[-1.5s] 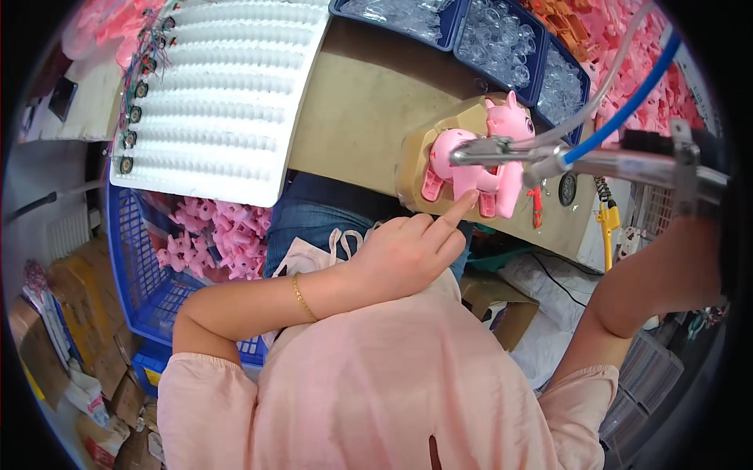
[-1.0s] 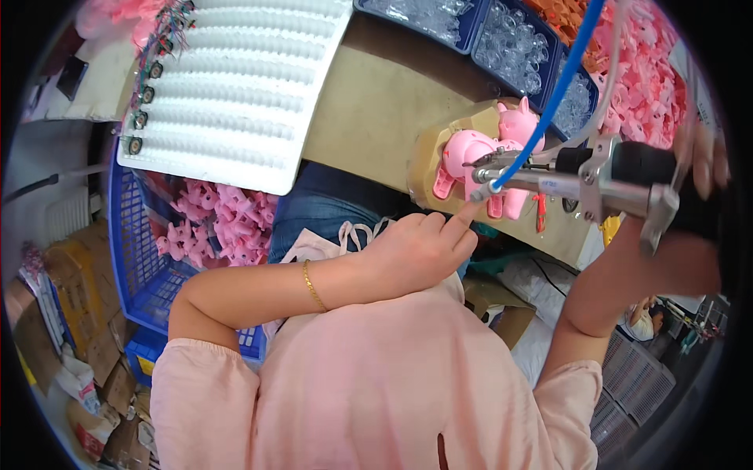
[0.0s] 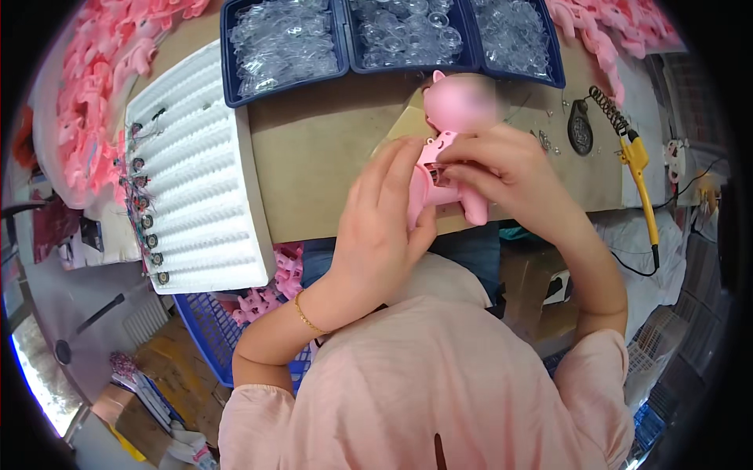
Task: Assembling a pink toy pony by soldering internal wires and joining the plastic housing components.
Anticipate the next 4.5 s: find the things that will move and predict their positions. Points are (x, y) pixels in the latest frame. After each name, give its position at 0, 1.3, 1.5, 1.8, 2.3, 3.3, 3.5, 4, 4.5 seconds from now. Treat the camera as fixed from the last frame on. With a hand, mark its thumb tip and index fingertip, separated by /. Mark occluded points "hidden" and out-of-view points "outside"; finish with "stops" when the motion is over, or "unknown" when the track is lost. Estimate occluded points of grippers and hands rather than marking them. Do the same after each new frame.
assembled pink toy pony: (449, 153) (460, 150) (444, 191) (434, 192) (378, 199) (429, 258) (407, 236) (238, 316) hidden
left hand: (424, 212)/(418, 143) (436, 205)/(440, 137) (403, 227)/(428, 186) (406, 223)/(427, 191) (396, 273)/(382, 202) (394, 273)/(389, 232) (399, 278)/(389, 218) (207, 329)/(218, 284) (200, 214)/(199, 180)
right hand: (458, 175)/(453, 160) (495, 39)/(485, 29) (510, 36)/(506, 28) (551, 129)/(543, 118) (413, 263)/(426, 218) (576, 188)/(488, 184) (551, 148)/(469, 146) (505, 194)/(479, 160) (558, 24)/(559, 11)

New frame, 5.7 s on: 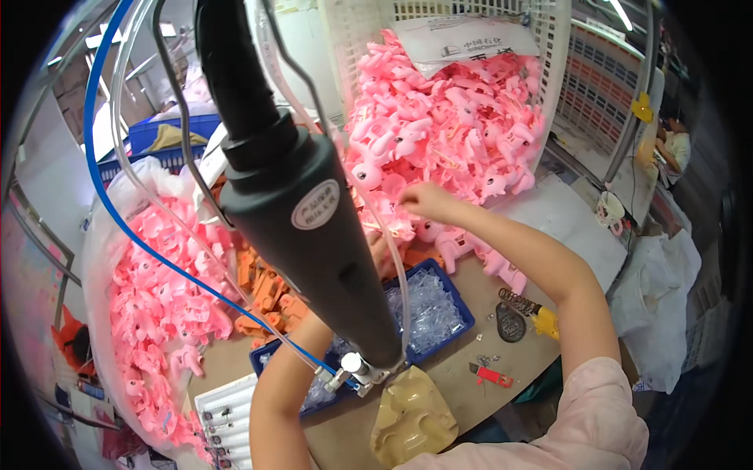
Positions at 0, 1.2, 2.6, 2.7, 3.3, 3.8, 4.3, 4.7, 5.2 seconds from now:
pink pony housing half: hidden (473, 335) (399, 426) stops
orange motor gearbox: hidden hidden (384, 463) (381, 464) (400, 451) outside (400, 441) (392, 444) (392, 444)
wire harness with speaker and circuit board: (216, 412) (216, 412) (216, 412) (216, 412) (216, 412) (216, 412) (216, 412) (216, 418) (188, 413)
left hand: (379, 262)/(377, 248) (280, 296)/(260, 288) (378, 460)/(386, 447) (378, 456)/(386, 445) (419, 459)/(396, 434) outside/(404, 454) (420, 446)/(395, 427) (209, 428)/(210, 419) (174, 413)/(172, 406)
right hand: (400, 210)/(396, 199) (496, 352)/(496, 342) (425, 450)/(410, 438) (425, 450)/(414, 443) (423, 425)/(427, 420) (440, 460)/(425, 438) (447, 407)/(432, 385) (452, 406)/(444, 401) (401, 462)/(393, 459)

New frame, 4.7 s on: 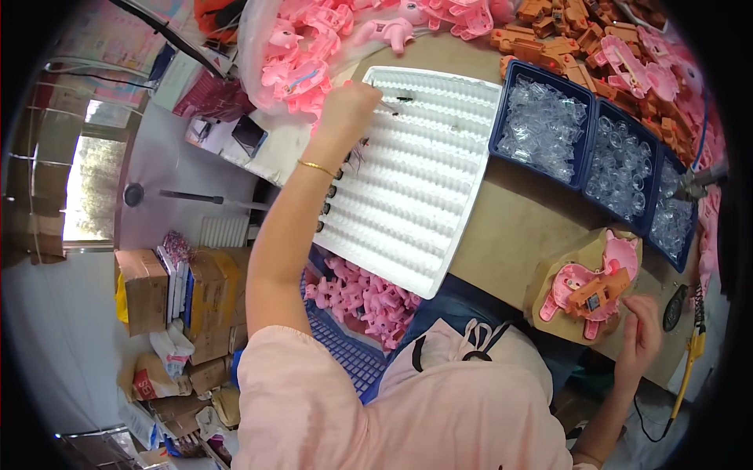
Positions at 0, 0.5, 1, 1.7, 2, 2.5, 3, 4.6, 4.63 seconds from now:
wire harness with speaker and circuit board: (384, 100) (355, 72) (307, 70) (563, 299) (583, 321) (573, 353) (544, 275) (556, 270) (551, 263)
left hand: (365, 102)/(376, 96) (338, 59)/(341, 54) (291, 60)/(293, 57) (555, 297)/(558, 247) (557, 290)/(558, 278) (550, 354)/(547, 350) (485, 234)/(496, 231) (554, 277)/(557, 270) (550, 268)/(549, 266)
right hand: (632, 315)/(629, 302) (569, 318)/(569, 306) (438, 283)/(441, 243) (586, 308)/(594, 276) (618, 304)/(610, 294) (611, 313)/(605, 303) (591, 284)/(588, 273) (576, 253)/(567, 251) (571, 249)/(565, 246)

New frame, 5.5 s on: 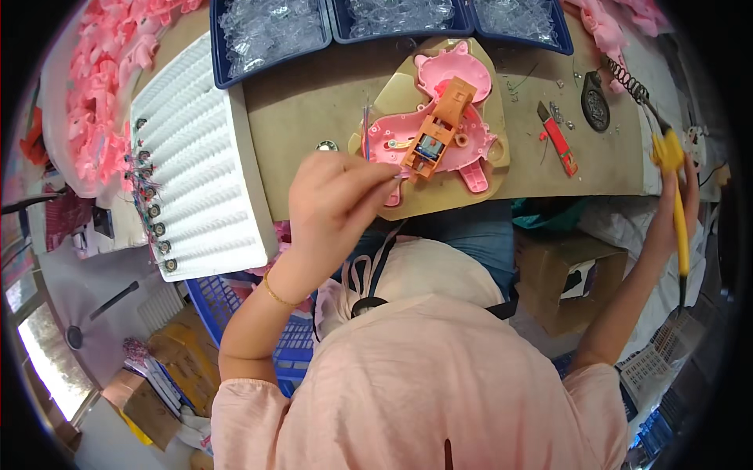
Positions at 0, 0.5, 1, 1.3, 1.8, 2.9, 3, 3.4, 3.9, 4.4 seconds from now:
wire harness with speaker and circuit board: (362, 159) (371, 173) (381, 176) (385, 177) (385, 181) (390, 172) (390, 172) (394, 171) (376, 166) (379, 176)
yellow soldering gun: (668, 153) (630, 200) (536, 275) (510, 261) (507, 265) (537, 237) (536, 237) (530, 242) (571, 234) (586, 231)
left hand: (387, 186)/(388, 169) (406, 196)/(413, 186) (408, 177)/(405, 168) (411, 175)/(409, 168) (415, 174)/(411, 170) (420, 162)/(411, 160) (419, 162)/(410, 159) (421, 161)/(414, 161) (397, 173)/(388, 159) (387, 239)/(398, 226)
right hand: (673, 171)/(683, 152) (649, 246)/(653, 192) (513, 321)/(552, 267) (519, 296)/(500, 246) (512, 301)/(497, 246) (528, 300)/(576, 244) (528, 298)/(572, 244) (521, 288)/(559, 258) (557, 300)/(609, 246) (575, 300)/(617, 238)

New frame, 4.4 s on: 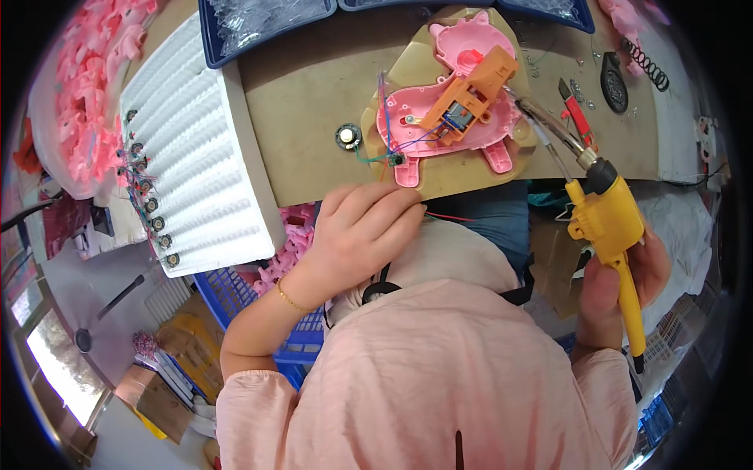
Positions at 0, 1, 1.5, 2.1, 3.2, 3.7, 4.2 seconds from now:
orange motor gearbox: (469, 98) (469, 98) (469, 98) (469, 98) (491, 72) (439, 99) (453, 73)
wire harness with speaker and circuit board: (393, 156) (423, 152) (424, 154) (423, 155) (421, 132) stops
yellow soldering gun: (607, 216) (561, 232) (558, 239) (558, 234) (640, 202) (639, 201) (631, 177)
left hand: (402, 224)/(415, 210) (441, 154)/(436, 147) (442, 155)/(436, 148) (439, 150)/(432, 145) (472, 145)/(491, 112) (424, 64)/(412, 44) (411, 103)/(400, 95)
right hand: (599, 290)/(640, 228) (553, 289)/(597, 254) (551, 279)/(568, 221) (545, 279)/(588, 252) (648, 242)/(664, 208) (651, 237)/(660, 207) (646, 213)/(656, 177)

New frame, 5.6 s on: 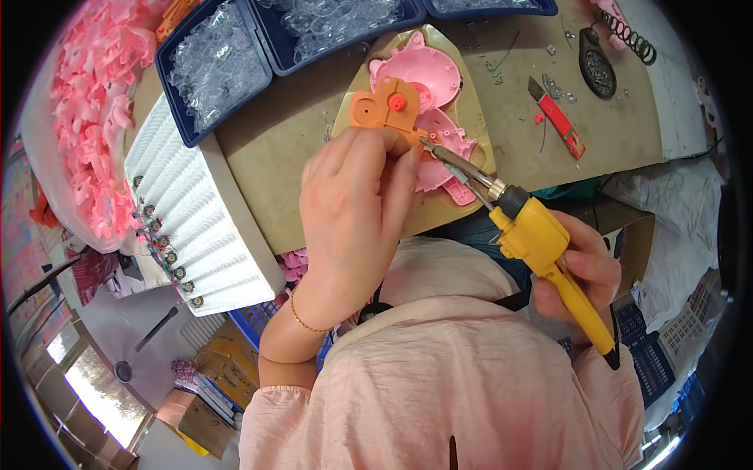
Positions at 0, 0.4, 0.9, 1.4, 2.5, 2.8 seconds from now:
yellow soldering gun: (533, 235) (530, 243) (536, 237) (520, 238) (671, 95) (668, 91)
left hand: (408, 163)/(398, 163) (407, 162)/(397, 161) (408, 160)/(397, 160) (404, 163)/(393, 163) (344, 200)/(332, 188) (390, 235)/(387, 220)
right hand: (528, 293)/(573, 257) (520, 285)/(531, 228) (526, 304)/(567, 254) (520, 287)/(533, 226) (670, 120)/(677, 105) (492, 124)/(488, 104)

